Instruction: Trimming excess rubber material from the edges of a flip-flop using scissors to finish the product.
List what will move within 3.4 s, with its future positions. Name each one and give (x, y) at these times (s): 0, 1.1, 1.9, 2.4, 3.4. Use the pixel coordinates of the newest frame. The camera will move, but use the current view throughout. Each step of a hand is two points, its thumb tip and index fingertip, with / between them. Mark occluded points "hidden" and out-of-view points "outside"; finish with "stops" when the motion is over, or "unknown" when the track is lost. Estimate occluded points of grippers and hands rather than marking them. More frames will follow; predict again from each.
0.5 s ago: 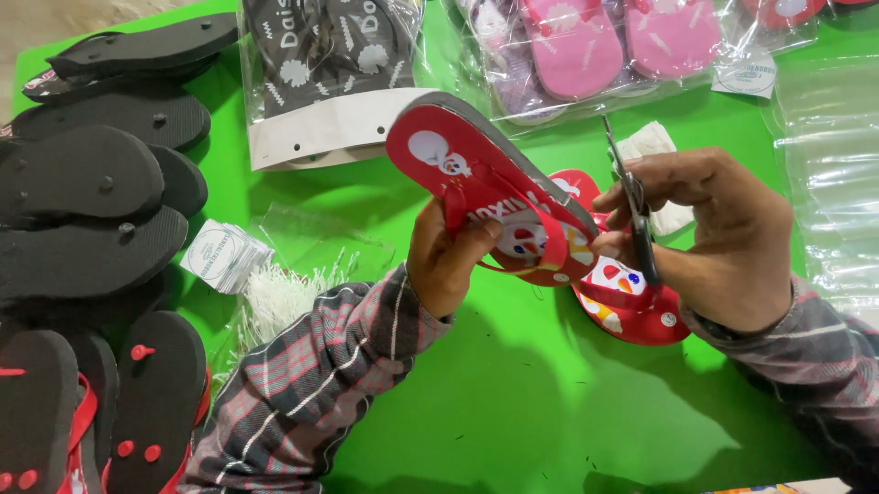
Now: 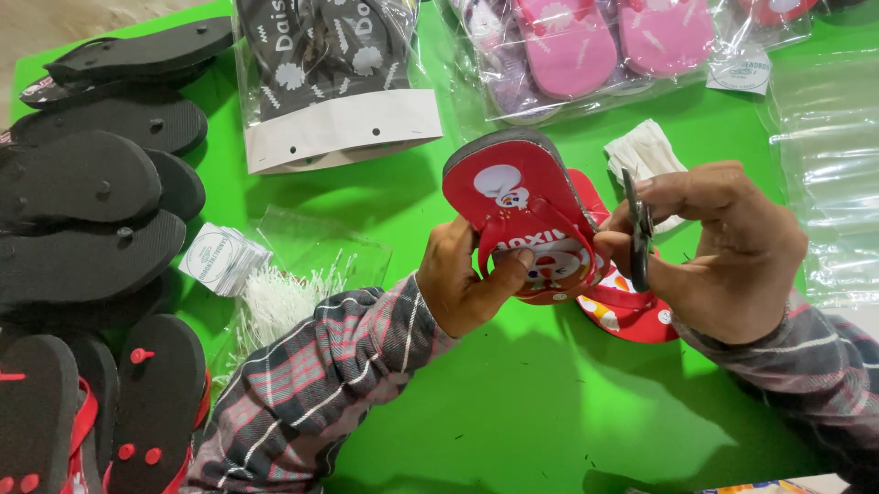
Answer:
red flip-flop with snowman print: (522, 217) (486, 203) (499, 215) (498, 215) (498, 207)
black-handled scissors: (639, 228) (597, 207) (591, 222) (588, 224) (605, 225)
left hand: (526, 252)/(516, 234) (466, 228)/(488, 179) (482, 234)/(502, 190) (481, 231)/(503, 189) (483, 235)/(512, 207)
right hand: (598, 245)/(648, 203) (602, 225)/(609, 174) (608, 249)/(595, 201) (594, 263)/(593, 200) (586, 266)/(604, 202)

